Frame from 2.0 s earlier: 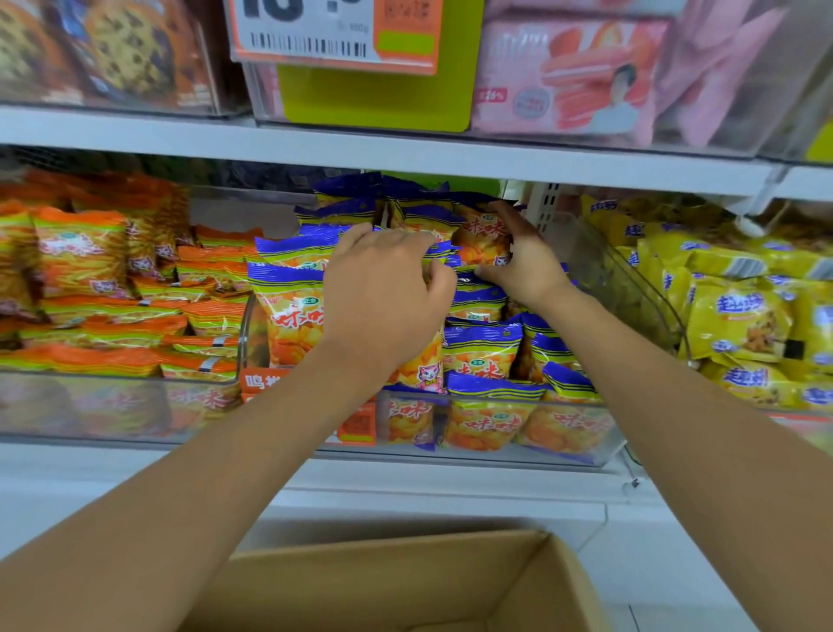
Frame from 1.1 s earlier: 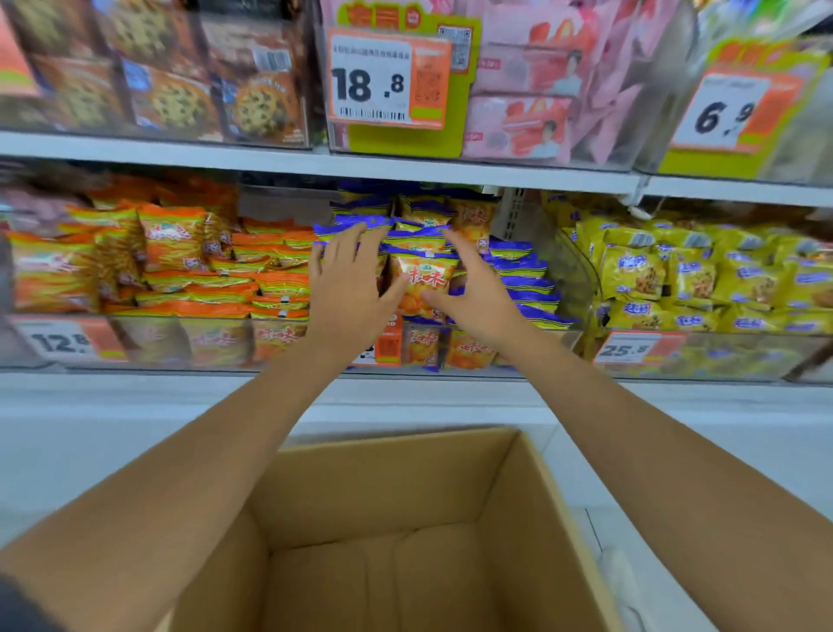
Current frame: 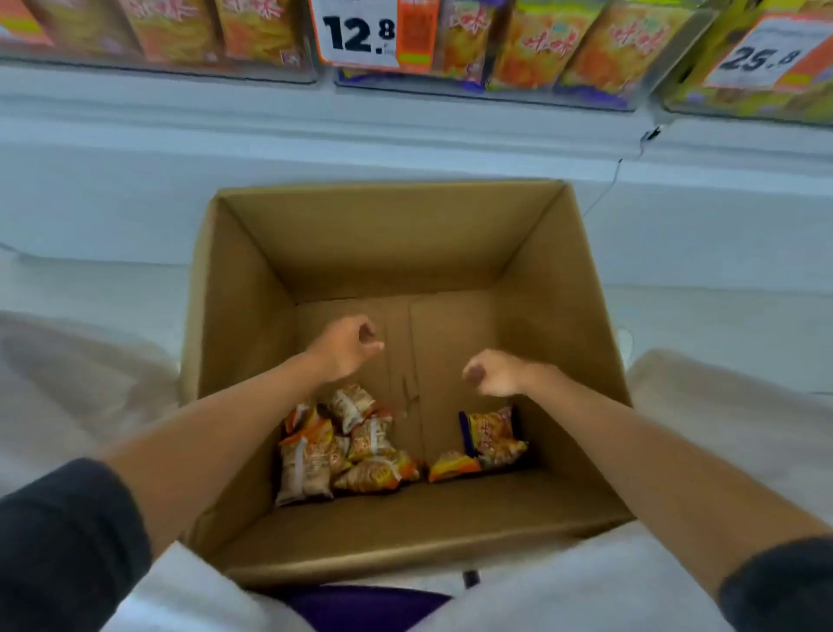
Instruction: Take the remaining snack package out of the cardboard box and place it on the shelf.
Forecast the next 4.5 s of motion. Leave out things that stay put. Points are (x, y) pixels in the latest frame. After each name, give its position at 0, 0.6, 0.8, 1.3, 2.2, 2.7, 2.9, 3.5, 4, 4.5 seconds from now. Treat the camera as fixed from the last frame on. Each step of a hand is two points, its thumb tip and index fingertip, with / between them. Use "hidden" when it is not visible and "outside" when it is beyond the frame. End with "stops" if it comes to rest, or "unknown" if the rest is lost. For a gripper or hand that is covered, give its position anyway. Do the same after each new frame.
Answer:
blue-edged yellow snack packet: (501, 452) (428, 378) (387, 377) (369, 377) (398, 276) (408, 118) (470, 76) (587, 14) outside outside
blue-edged yellow snack packet: (488, 429) (488, 429) (488, 429) (466, 424) (458, 258) (498, 142) (542, 74) outside outside outside
left hand: (383, 346)/(376, 338) (408, 347)/(406, 354) (401, 355)/(392, 357) (373, 356)/(366, 363) (407, 263)/(408, 269) outside/(446, 123) outside/(503, 50) outside outside outside
right hand: (485, 391)/(465, 381) (426, 362)/(429, 366) (420, 348)/(407, 351) (455, 416)/(454, 409) (445, 265)/(439, 230) (465, 125)/(456, 98) (506, 34)/(495, 14) (551, 15)/outside outside outside

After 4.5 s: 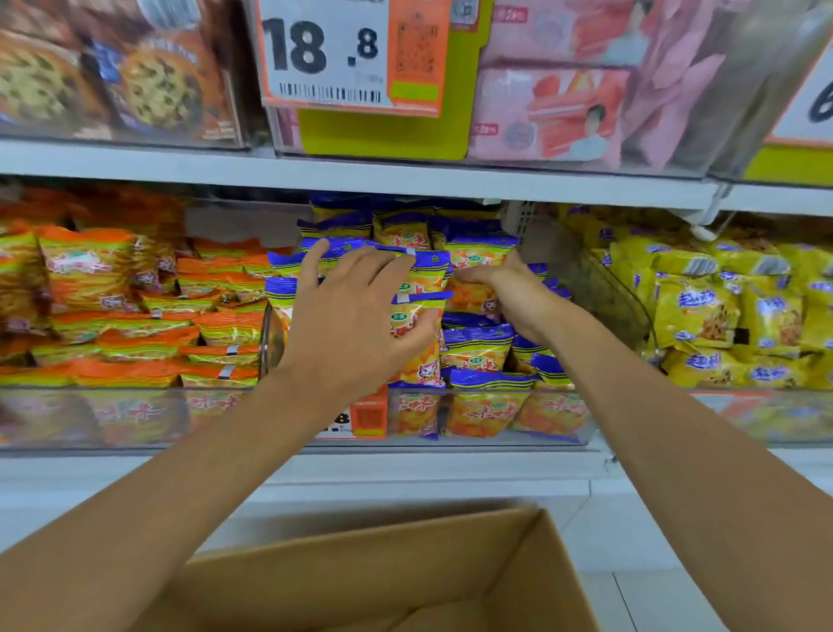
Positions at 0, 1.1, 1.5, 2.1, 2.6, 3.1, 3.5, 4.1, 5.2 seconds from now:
blue-edged yellow snack packet: (476, 267) (471, 262) (472, 267) (471, 265) (475, 245) (475, 245) (475, 245) (475, 245) hidden
left hand: (430, 309)/(409, 267) (426, 314)/(403, 267) (426, 315)/(404, 266) (422, 317)/(402, 271) (421, 318)/(399, 274) (424, 320)/(406, 272) (420, 322)/(401, 269) (420, 320)/(404, 268) (320, 611)/(306, 602)
right hand: (450, 274)/(471, 268) (469, 277)/(489, 227) (478, 280)/(485, 240) (480, 256)/(479, 244) (459, 280)/(455, 261) (495, 263)/(489, 235) (490, 276)/(479, 257) (494, 299)/(467, 259) (400, 628)/(384, 613)

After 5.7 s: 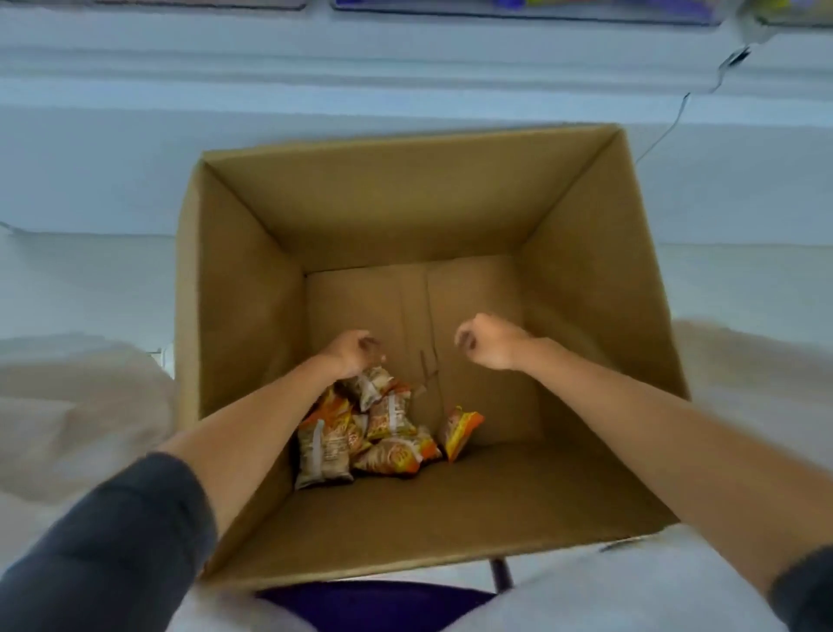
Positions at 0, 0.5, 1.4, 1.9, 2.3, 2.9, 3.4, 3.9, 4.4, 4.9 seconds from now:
orange snack packet: (372, 386) (396, 356) (384, 328) (351, 344) (362, 335) (342, 212) outside outside outside outside
orange snack packet: (389, 414) (389, 414) (389, 414) (385, 416) (410, 344) (388, 209) outside outside outside outside
left hand: (382, 362)/(375, 350) (406, 338)/(401, 355) (391, 322)/(366, 318) (356, 340)/(330, 331) (365, 328)/(342, 317) (372, 180)/(347, 191) outside outside outside outside
right hand: (473, 351)/(456, 352) (441, 357)/(424, 322) (418, 337)/(416, 318) (397, 433)/(384, 400) (415, 328)/(410, 344) (393, 136)/(387, 205) outside outside outside outside

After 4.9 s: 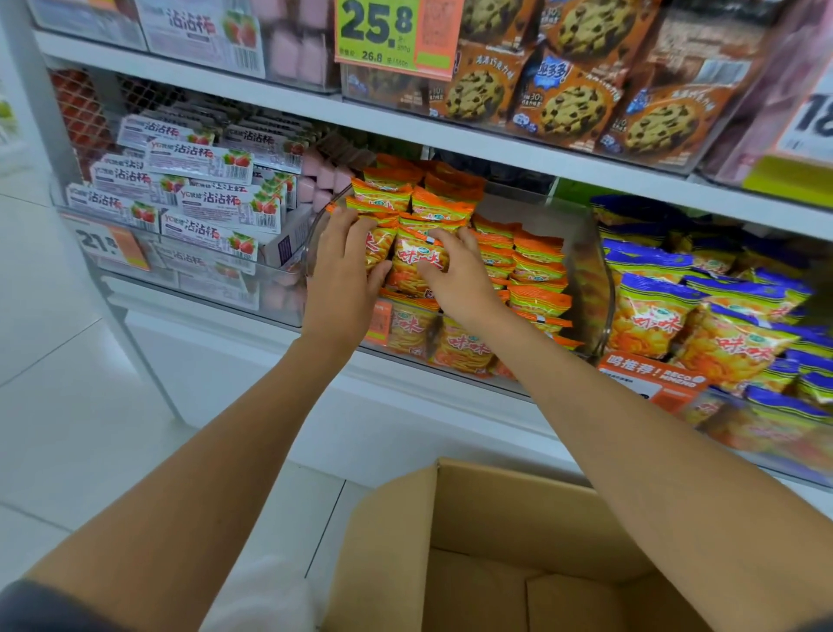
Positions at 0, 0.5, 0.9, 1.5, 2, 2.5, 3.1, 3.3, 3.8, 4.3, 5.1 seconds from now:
orange snack packet: (419, 251) (421, 252) (439, 250) hidden hidden hidden hidden hidden hidden hidden hidden
left hand: (383, 260)/(369, 230) (375, 259)/(367, 227) (464, 347)/(458, 336) outside outside outside outside outside outside outside (555, 539)/(558, 589)
right hand: (419, 258)/(429, 227) (412, 278)/(437, 224) (505, 335)/(502, 318) outside outside outside outside outside outside outside outside/(580, 614)

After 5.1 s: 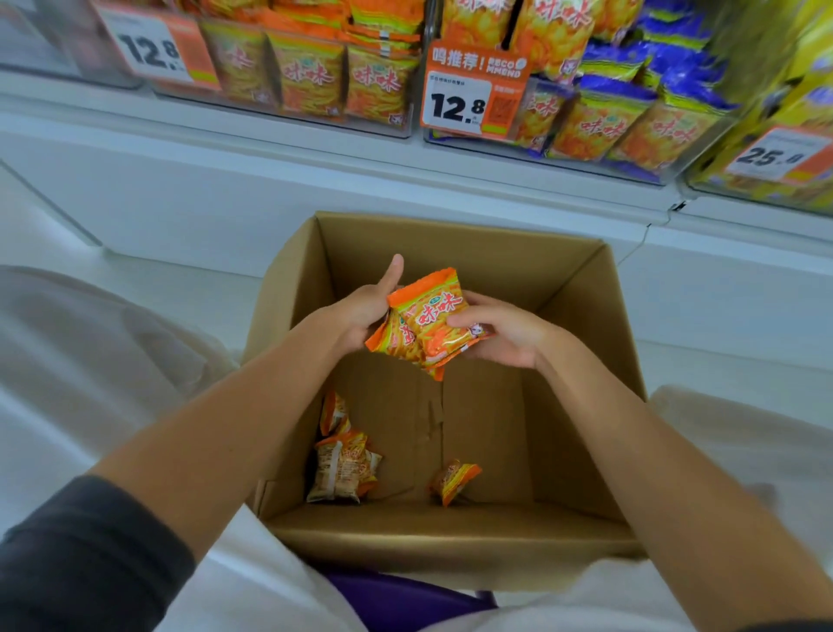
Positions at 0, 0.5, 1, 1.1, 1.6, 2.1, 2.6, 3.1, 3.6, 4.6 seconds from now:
orange snack packet: (398, 335) (424, 303) (405, 246) (391, 217) outside outside outside outside outside outside
orange snack packet: (437, 317) (452, 302) (412, 259) (400, 231) outside outside outside outside outside outside
left hand: (405, 253)/(423, 302) (429, 287)/(426, 305) (409, 257)/(409, 236) (397, 223)/(395, 206) outside outside outside outside outside outside
right hand: (441, 324)/(426, 304) (451, 316)/(444, 289) (407, 273)/(413, 236) (389, 247)/(398, 208) outside outside outside outside outside outside

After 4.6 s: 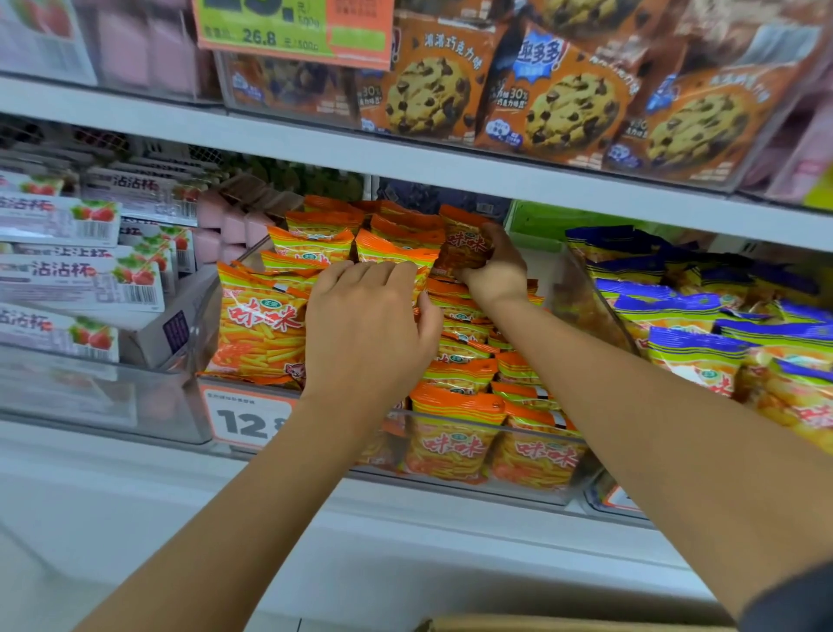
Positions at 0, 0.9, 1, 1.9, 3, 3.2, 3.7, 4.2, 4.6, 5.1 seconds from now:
orange snack packet: hidden hidden hidden outside outside outside outside hidden hidden (586, 329)
orange snack packet: outside outside outside outside outside outside outside outside outside (535, 331)
left hand: (418, 295)/(403, 284) (456, 318)/(423, 265) (474, 344)/(447, 315) outside outside outside outside outside outside/(593, 604) (473, 308)/(433, 268)
right hand: (453, 266)/(484, 225) (489, 340)/(494, 310) (517, 365)/(515, 341) outside outside outside outside outside outside/(620, 597) (502, 344)/(529, 288)

